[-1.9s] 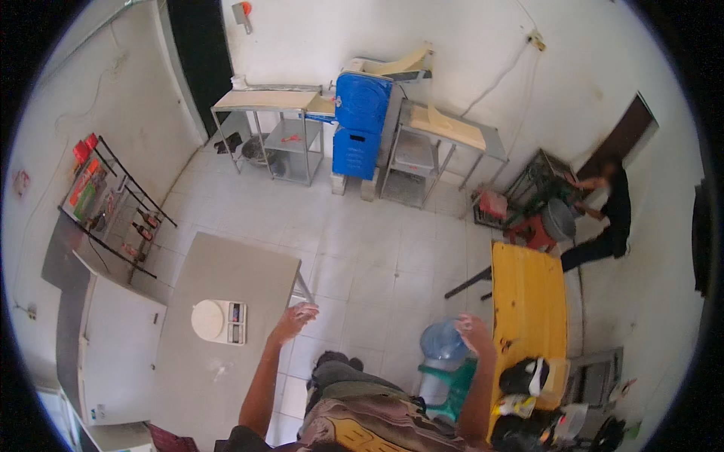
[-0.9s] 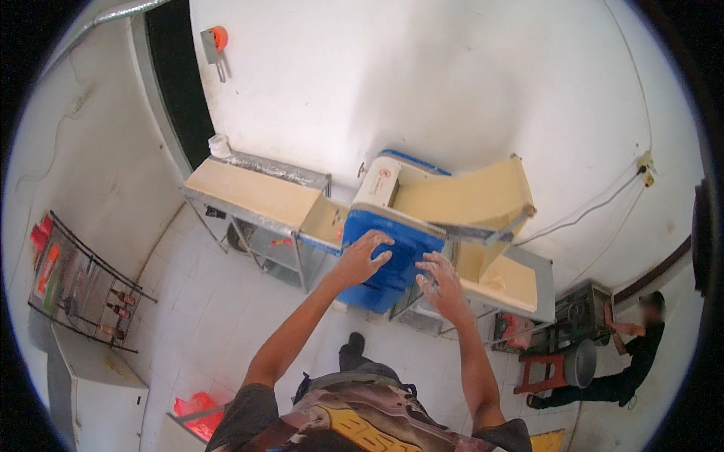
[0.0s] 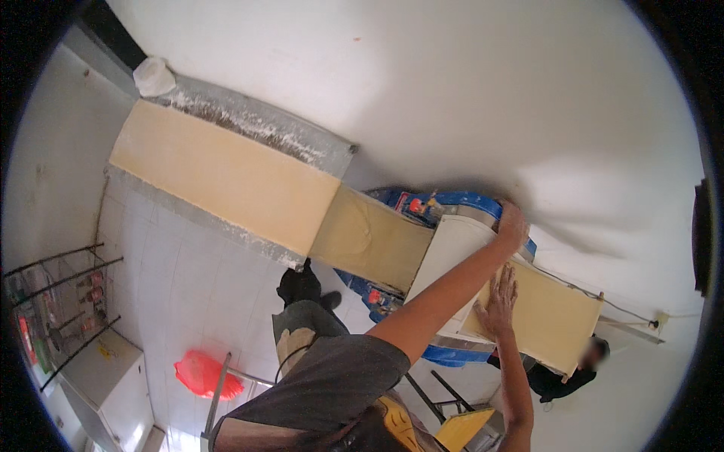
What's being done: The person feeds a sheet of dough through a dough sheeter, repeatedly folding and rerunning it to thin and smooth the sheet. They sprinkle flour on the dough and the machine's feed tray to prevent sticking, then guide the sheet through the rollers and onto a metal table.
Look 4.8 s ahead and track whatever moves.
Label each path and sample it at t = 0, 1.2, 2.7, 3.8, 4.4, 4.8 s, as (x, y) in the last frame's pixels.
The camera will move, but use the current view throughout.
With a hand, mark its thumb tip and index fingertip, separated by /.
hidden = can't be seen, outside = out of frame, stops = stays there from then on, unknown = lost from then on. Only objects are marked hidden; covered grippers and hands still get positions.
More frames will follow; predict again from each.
short pale yellow dough sheet: (369, 237) (369, 237) (369, 237) (366, 240) (367, 231) (336, 216)
long pale yellow dough sheet: (543, 316) (557, 316) (527, 317) stops
left hand: (525, 231)/(514, 220) (538, 228)/(531, 213) (311, 243)/(315, 239) (387, 237)/(393, 232) (373, 213)/(369, 209) (313, 175)/(314, 171)
right hand: (475, 301)/(495, 269) (480, 303)/(496, 280) (327, 324)/(327, 318) (371, 256)/(376, 255) (347, 250)/(347, 254) (289, 245)/(296, 250)

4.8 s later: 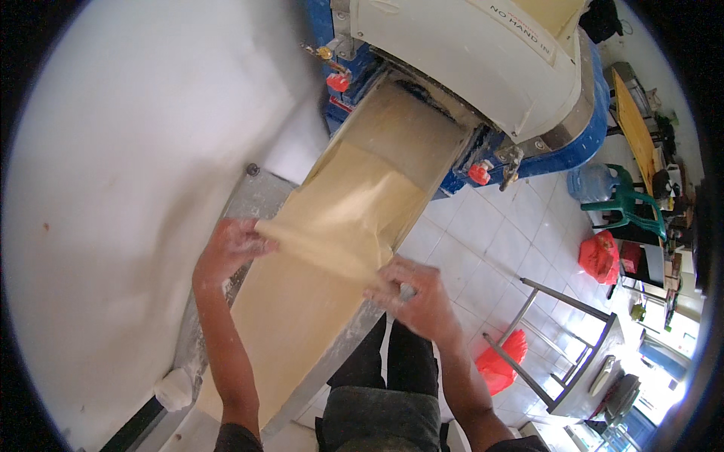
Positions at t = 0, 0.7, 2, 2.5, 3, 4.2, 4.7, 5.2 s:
short pale yellow dough sheet: (339, 215) (303, 281) (298, 295) (296, 301) (295, 310) (270, 342) (275, 337) (287, 320)
left hand: (276, 242)/(273, 236) (239, 310)/(226, 319) (220, 351)/(218, 348) (215, 372)/(213, 370) (216, 389)/(206, 383) (220, 393)/(219, 395) (225, 402)/(224, 404) (216, 404)/(216, 406)
right hand: (368, 295)/(378, 284) (297, 374)/(295, 367) (267, 404)/(264, 395) (261, 418)/(257, 411) (279, 429)/(267, 420) (413, 234)/(415, 220) (415, 226)/(416, 210) (377, 201)/(373, 200)

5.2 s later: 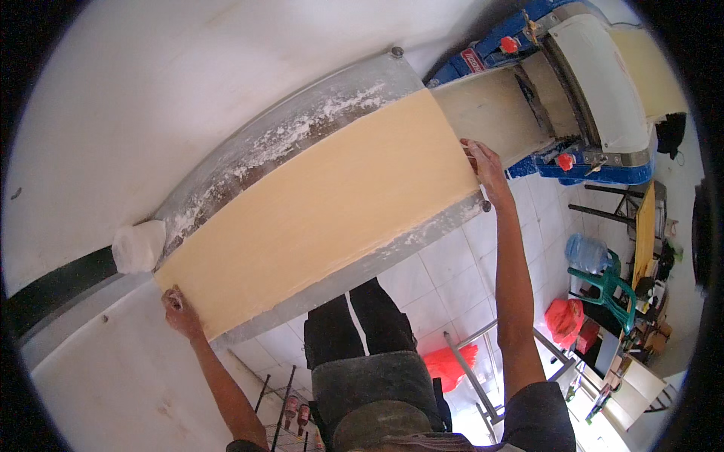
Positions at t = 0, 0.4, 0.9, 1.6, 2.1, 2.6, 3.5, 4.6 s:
short pale yellow dough sheet: (328, 209) (328, 208) (327, 209) (325, 212) (306, 223) (307, 226) (317, 208) (317, 208)
left hand: (176, 287)/(173, 290) (171, 290)/(167, 293) (161, 298)/(157, 300) (163, 302)/(162, 300) (170, 300)/(177, 300) (176, 301)/(183, 312) (279, 285)/(265, 258) (228, 279)/(206, 258)
right hand: (470, 143)/(460, 144) (463, 140)/(458, 138) (468, 145)/(466, 140) (468, 154)/(469, 154) (479, 156)/(480, 155) (490, 154)/(493, 152) (148, 241)/(149, 236) (358, 160)/(380, 125)

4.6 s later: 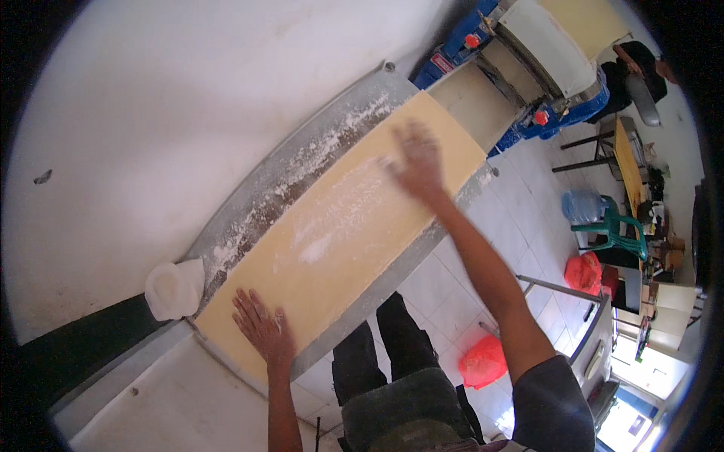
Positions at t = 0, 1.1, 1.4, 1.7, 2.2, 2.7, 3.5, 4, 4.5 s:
left hand: (278, 308)/(251, 291) (271, 312)/(244, 297) (263, 323)/(236, 307) (253, 340)/(224, 330) (245, 354)/(259, 340) (241, 348)/(249, 346) (234, 358)/(222, 354) (247, 322)/(220, 307) (236, 386)/(219, 380)
right hand: (379, 165)/(391, 130) (294, 261)/(287, 217) (407, 140)/(419, 111) (318, 244)/(314, 209) (244, 328)/(223, 301) (253, 349)/(224, 333) (291, 282)/(276, 252) (321, 224)/(321, 191) (478, 144)/(478, 139)

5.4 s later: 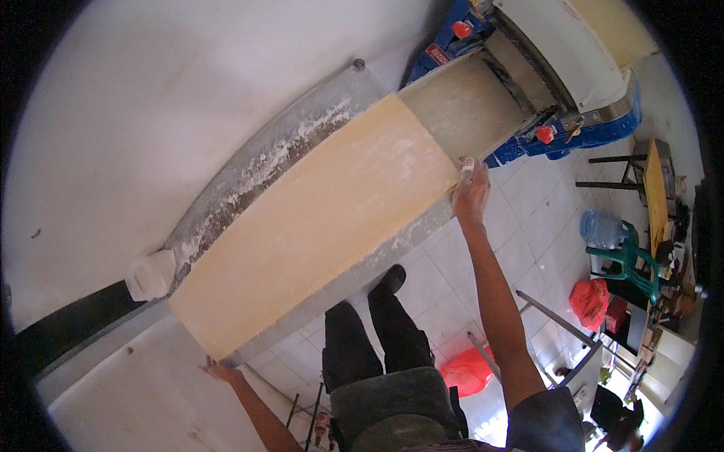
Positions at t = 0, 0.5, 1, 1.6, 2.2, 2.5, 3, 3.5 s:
short pale yellow dough sheet: (319, 220) (306, 227) (293, 237) stops
left hand: (201, 361)/(202, 358) (205, 359)/(208, 350) (220, 315)/(194, 308) (237, 285)/(213, 270) (377, 166)/(361, 150) (421, 15)/(414, 23) (414, 2)/(396, 13) (402, 19)/(390, 27)
right hand: (465, 170)/(465, 158) (469, 159)/(468, 153) (425, 182)/(435, 160) (393, 201)/(409, 168) (511, 346)/(506, 345) (547, 327)/(542, 325) (574, 268)/(567, 268) (603, 195)/(597, 197)

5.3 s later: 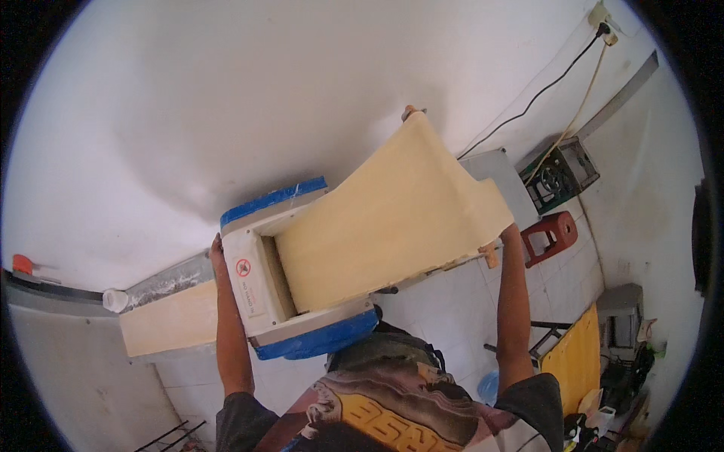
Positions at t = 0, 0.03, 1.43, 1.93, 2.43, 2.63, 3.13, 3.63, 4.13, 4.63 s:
long pale yellow dough sheet: (390, 220) (389, 221) (178, 272) (198, 274) (219, 266) (221, 265) (227, 264) hidden hidden hidden
left hand: (218, 232)/(230, 229) (218, 233)/(231, 230) (298, 171)/(290, 183) stops
right hand: (491, 199)/(489, 201) (487, 207)/(485, 208) (331, 278)/(314, 237) (329, 285)/(309, 242) (323, 278)/(308, 238) (323, 281)/(307, 239) (317, 288)/(300, 244) unknown

